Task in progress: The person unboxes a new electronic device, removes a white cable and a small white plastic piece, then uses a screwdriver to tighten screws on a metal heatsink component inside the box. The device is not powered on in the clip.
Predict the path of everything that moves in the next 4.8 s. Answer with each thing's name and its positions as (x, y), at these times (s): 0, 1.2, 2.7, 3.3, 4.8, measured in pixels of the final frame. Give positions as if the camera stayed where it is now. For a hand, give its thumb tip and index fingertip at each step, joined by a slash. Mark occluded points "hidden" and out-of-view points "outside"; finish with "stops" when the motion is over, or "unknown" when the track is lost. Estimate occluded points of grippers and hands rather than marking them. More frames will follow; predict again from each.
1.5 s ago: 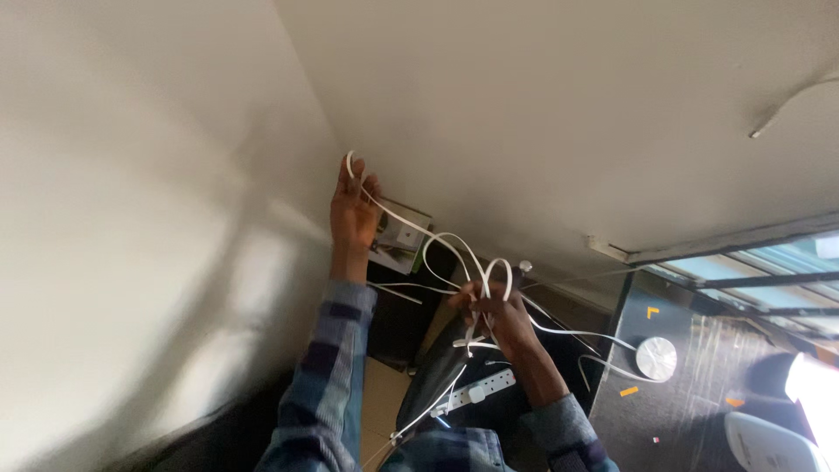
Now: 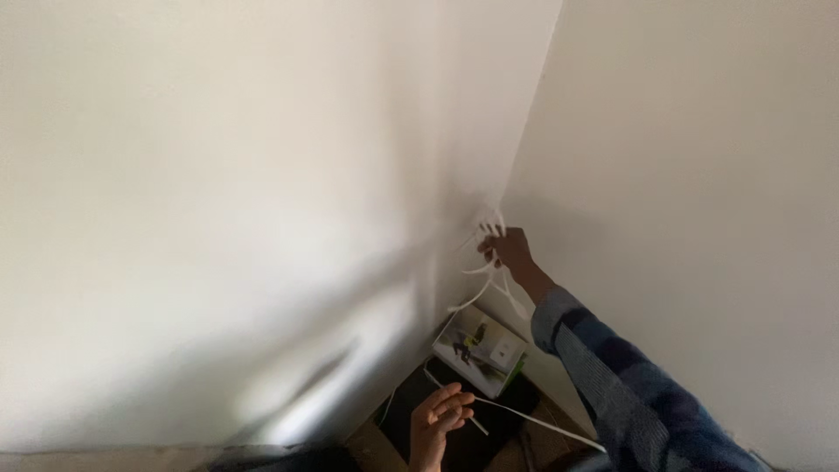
long white flat cable: (493, 249) (453, 348) (430, 317) (431, 319) (443, 353)
left hand: (455, 398)/(452, 386) (404, 355)/(405, 355) (417, 332)/(403, 316) (410, 328)/(411, 325) (357, 269)/(368, 274)
right hand: (488, 236)/(484, 247) (442, 339)/(440, 347) (429, 329)/(422, 322) (433, 334)/(424, 327) (446, 360)/(441, 358)

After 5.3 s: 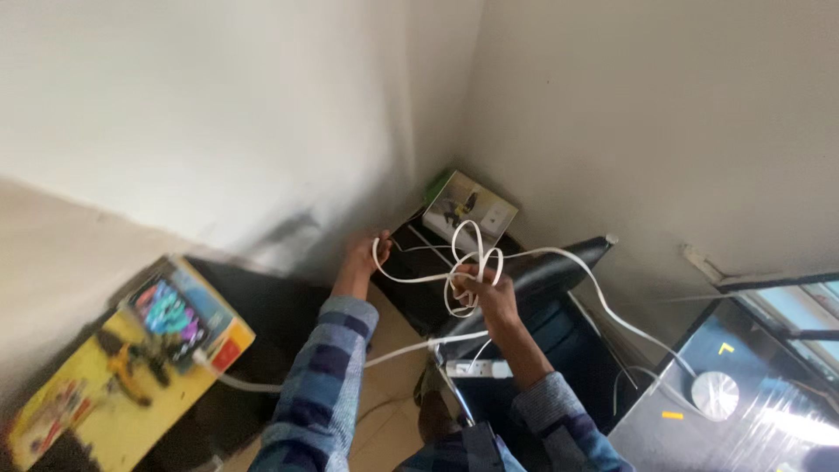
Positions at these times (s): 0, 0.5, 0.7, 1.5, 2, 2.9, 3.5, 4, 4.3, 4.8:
long white flat cable: (468, 271) (483, 283) (508, 284) (672, 397) (669, 444) outside outside outside outside outside
left hand: (377, 229)/(389, 232) (461, 287)/(476, 271) (514, 353)/(522, 348) (540, 277)/(559, 243) (660, 337)/(654, 306) outside outside outside (596, 471)/(598, 461) outside
right hand: (464, 279)/(459, 274) (503, 271)/(482, 278) (536, 267)/(521, 265) (723, 440)/(723, 409) outside/(710, 470) outside outside outside outside outside

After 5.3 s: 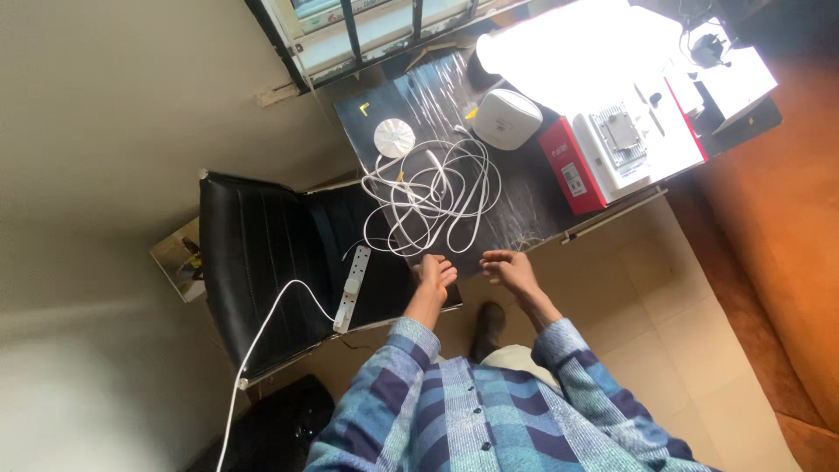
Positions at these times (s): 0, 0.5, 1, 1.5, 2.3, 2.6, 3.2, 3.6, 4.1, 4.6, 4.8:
white plastic cable gland body: hidden hidden (628, 116) (628, 116) (628, 116) (628, 116) (628, 116) (654, 86) (669, 106) (642, 99) (637, 101)
left hand: (438, 256)/(442, 256) (605, 234)/(592, 221) (732, 227)/(723, 215) (681, 161)/(669, 153) (693, 101)/(687, 92) (715, 113)/(702, 111) (709, 99)/(698, 96) (708, 82)/(694, 73) (718, 77)/(711, 70) (703, 69)/(687, 66) (699, 69)/(687, 70)
right hand: (488, 264)/(483, 255) (645, 232)/(632, 219) (782, 224)/(767, 214) (751, 159)/(740, 150) (711, 103)/(708, 98) (700, 104)/(696, 92) (697, 103)/(698, 87) (712, 55)/(694, 77) (732, 70)/(717, 87) (707, 94)/(701, 83) (720, 74)/(706, 59)

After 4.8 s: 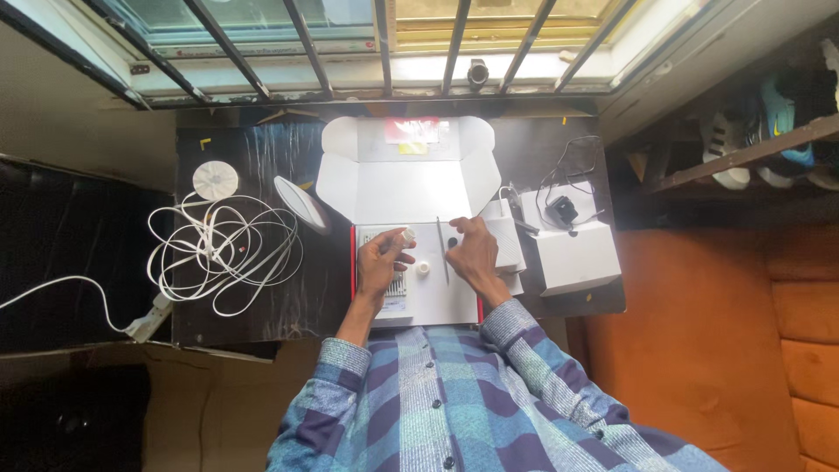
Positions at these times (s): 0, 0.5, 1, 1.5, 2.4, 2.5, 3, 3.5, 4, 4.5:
white plastic cable gland body: (408, 236) (422, 236) (432, 238) (428, 237) (442, 236) (443, 236) (438, 240) (440, 237) (441, 240) (431, 232)
small black rubber seal: (452, 243) (446, 229) (442, 238) (436, 235) (443, 238) (444, 239) (448, 241) (449, 236) (448, 240) (433, 235)
left hand: (402, 236)/(409, 231) (418, 237)/(424, 226) (422, 234)/(432, 228) (421, 233)/(429, 226) (439, 235)/(445, 234) (436, 234)/(446, 235) (430, 232)/(442, 246) (432, 233)/(451, 235) (437, 239)/(445, 231) (425, 232)/(434, 225)
right hand: (459, 245)/(453, 226) (451, 231)/(448, 220) (446, 230)/(435, 234) (439, 239)/(435, 233) (451, 231)/(448, 231) (451, 232)/(448, 230) (450, 241)/(448, 233) (458, 232)/(445, 233) (450, 236)/(444, 240) (444, 231)/(436, 236)

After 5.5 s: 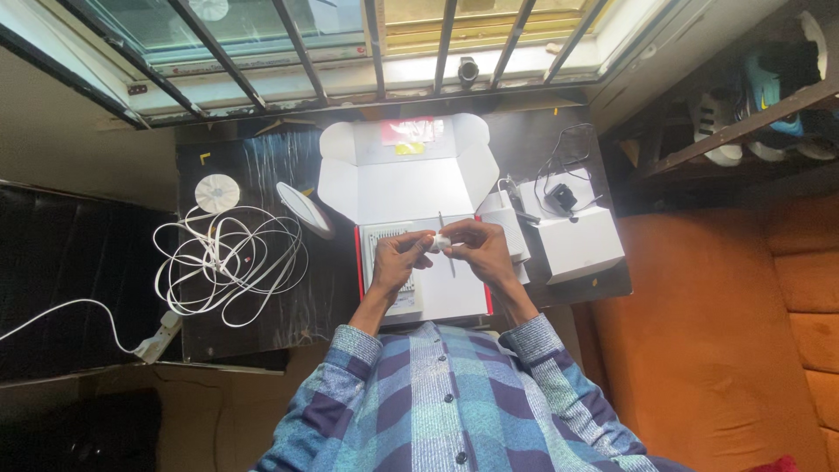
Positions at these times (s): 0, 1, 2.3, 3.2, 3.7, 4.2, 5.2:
white plastic cable gland body: (435, 244) (441, 241) (444, 242) (424, 261) (457, 261) (509, 236) (528, 185)
white plastic gland cap: (444, 243) (452, 242) (452, 245) (426, 265) (463, 262) (519, 234) (531, 180)
left hand: (430, 239)/(434, 235) (442, 244)/(438, 235) (446, 249)/(446, 233) (412, 263)/(414, 251) (456, 258)/(460, 266) (527, 243)/(513, 220) (491, 219)/(485, 211)
right hand: (445, 251)/(444, 233) (455, 236)/(449, 229) (455, 226)/(450, 259) (425, 251)/(414, 279) (471, 253)/(462, 275) (533, 224)/(529, 232) (536, 173)/(537, 168)

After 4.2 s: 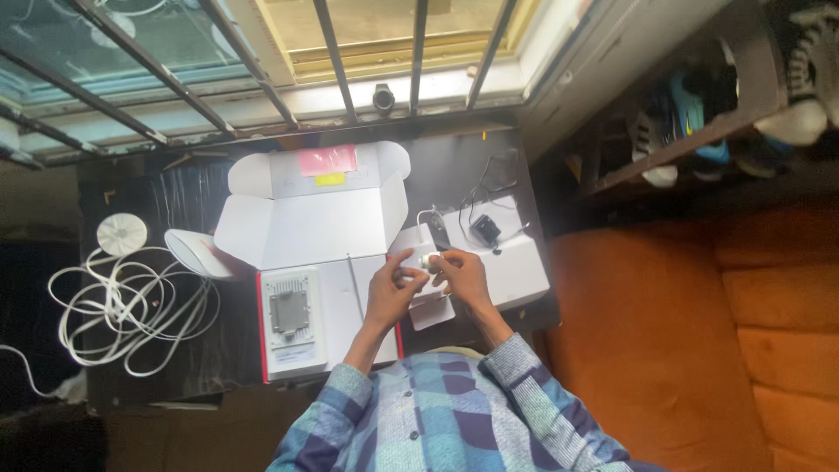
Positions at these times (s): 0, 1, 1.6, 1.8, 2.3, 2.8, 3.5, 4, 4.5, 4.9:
white plastic cable gland body: (427, 262) (454, 206) (439, 190) stops
white plastic gland cap: (433, 262) (454, 202) (441, 186) stops
thin metal screwdriver shaft: (357, 288) (357, 288) (357, 288) (349, 269) (359, 291) (362, 286) (371, 270) (352, 261) (330, 278) (319, 303)
black screwdriver handle: (449, 246) (449, 246) (449, 246) (449, 246) (449, 246) (441, 239) (431, 245) (422, 242) (392, 263) (365, 289)
left hand: (423, 279)/(413, 254) (392, 252)/(388, 243) (323, 297)/(323, 288) (324, 309)/(323, 302) (352, 298)/(357, 293) (352, 286)/(357, 286) (365, 269)/(369, 268) (343, 263)/(347, 262) (316, 286)/(320, 278) (313, 309)/(318, 302)
right hand: (433, 258)/(433, 264) (446, 200)/(448, 195) (341, 284)/(356, 281) (346, 284)/(353, 283) (361, 308)/(359, 310) (447, 248)/(441, 236) (434, 242)/(433, 248) (416, 248)/(412, 248) (374, 270)/(371, 271) (341, 301)/(340, 297)

